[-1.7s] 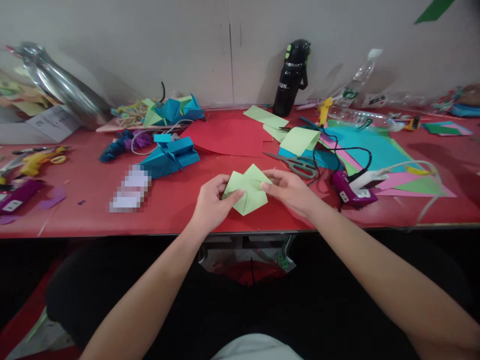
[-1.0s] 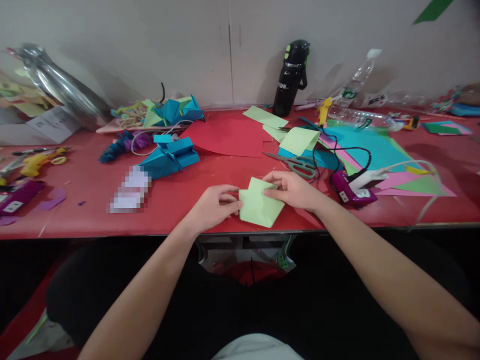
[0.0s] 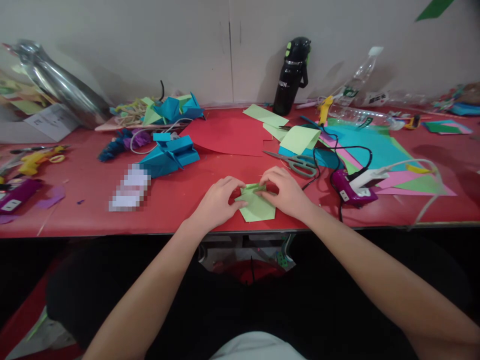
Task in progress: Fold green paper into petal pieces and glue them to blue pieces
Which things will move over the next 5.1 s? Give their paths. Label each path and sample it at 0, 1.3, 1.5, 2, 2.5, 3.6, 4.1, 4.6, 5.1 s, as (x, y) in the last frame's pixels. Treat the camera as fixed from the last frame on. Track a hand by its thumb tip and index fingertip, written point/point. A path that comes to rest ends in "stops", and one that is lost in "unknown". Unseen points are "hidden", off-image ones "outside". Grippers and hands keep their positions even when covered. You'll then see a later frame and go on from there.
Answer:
left hand: (246, 201)/(246, 191) (248, 198)/(242, 203) (248, 197)/(244, 197) (245, 195)/(245, 199) (245, 189)/(245, 193) (242, 193)/(244, 195) (240, 199)/(245, 202) (231, 205)/(241, 205) (246, 207)/(244, 205)
right hand: (259, 192)/(261, 188) (260, 199)/(258, 202) (256, 203)/(254, 194) (259, 190)/(257, 195) (259, 187)/(258, 191) (259, 192)/(256, 195) (262, 196)/(258, 201) (268, 200)/(260, 204) (267, 201)/(259, 201)

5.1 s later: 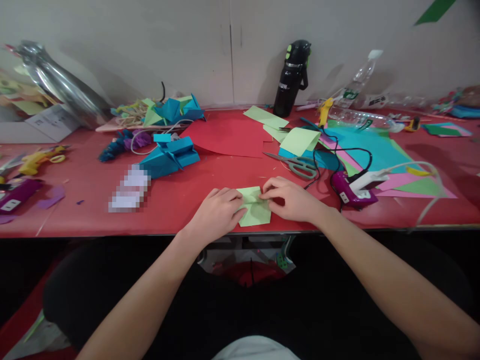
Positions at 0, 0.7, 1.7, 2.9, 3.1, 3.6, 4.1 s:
left hand: (246, 208)/(244, 206) (246, 208)/(250, 212) (246, 205)/(253, 205) (246, 219)/(256, 205) stops

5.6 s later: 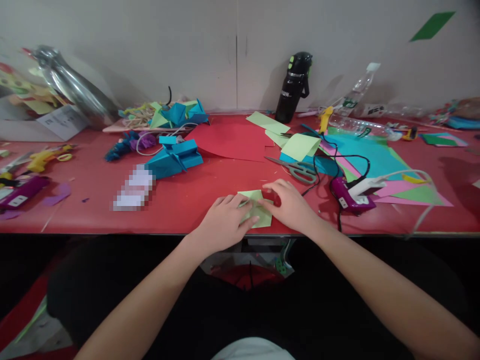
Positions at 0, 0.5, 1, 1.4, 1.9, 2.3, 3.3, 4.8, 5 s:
folded light green paper petal: (256, 209) (254, 211) (254, 210) (250, 191) (249, 192) (250, 191) (249, 192) stops
left hand: (255, 218)/(255, 208) (246, 205)/(242, 195) (245, 199)/(252, 199) (243, 202)/(250, 203) (247, 201)/(251, 200) (247, 199)/(252, 201) (239, 212)/(253, 203) (244, 219)/(253, 205) (240, 220)/(252, 206)
right hand: (262, 200)/(262, 189) (257, 206)/(261, 195) (260, 196)/(260, 195) (262, 204)/(256, 208) (261, 198)/(251, 198) (259, 198)/(252, 197) (258, 196)/(261, 194) stops

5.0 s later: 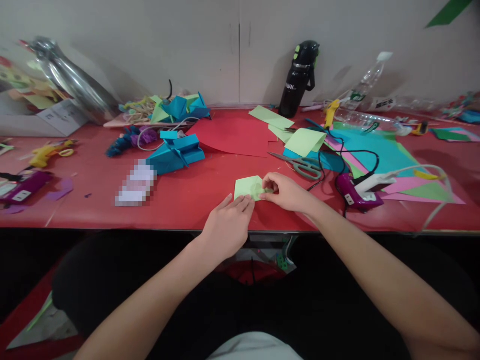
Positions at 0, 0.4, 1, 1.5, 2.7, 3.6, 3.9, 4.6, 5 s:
folded light green paper petal: (249, 188) (251, 188) (253, 187) (253, 189) (252, 180) (232, 153) (219, 145) (224, 150) (227, 150)
scissors with gray-green handles: (299, 165) (299, 165) (296, 164) (298, 166) (280, 157) (281, 156) (266, 174) (263, 186) (263, 186)
left hand: (242, 216)/(254, 202) (244, 210)/(253, 207) (230, 199)/(244, 200) (246, 193)/(233, 185) (249, 183)/(243, 170) (226, 160)/(225, 164) (215, 155)/(212, 159) (220, 157)/(218, 164) (222, 158)/(220, 165)
right hand: (261, 195)/(266, 190) (266, 194)/(266, 188) (305, 169)/(305, 163) (306, 181)/(306, 176) (274, 174)/(283, 162) (268, 180)/(292, 160) (262, 203)/(271, 183) (260, 202)/(265, 196) (260, 203)/(267, 199)

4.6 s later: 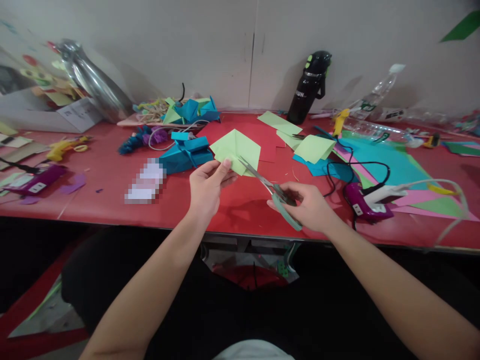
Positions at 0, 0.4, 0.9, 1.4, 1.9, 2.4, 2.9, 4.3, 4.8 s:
folded light green paper petal: (235, 153) (238, 153) (241, 154) (244, 158) stops

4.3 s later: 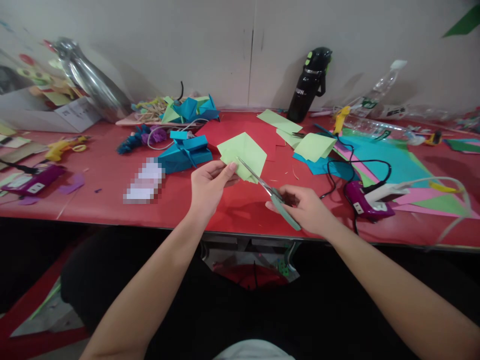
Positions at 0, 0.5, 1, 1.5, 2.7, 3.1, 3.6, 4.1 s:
scissors with gray-green handles: (272, 193) (274, 190) (273, 195) (272, 194) (273, 195) (272, 196) (272, 193) (288, 184)
right hand: (268, 208)/(276, 207) (268, 206)/(278, 203) (266, 209)/(278, 207) (265, 210)/(277, 208) (265, 210)/(280, 207) (266, 210)/(279, 208) (266, 209)/(280, 208) (278, 192)/(284, 194)

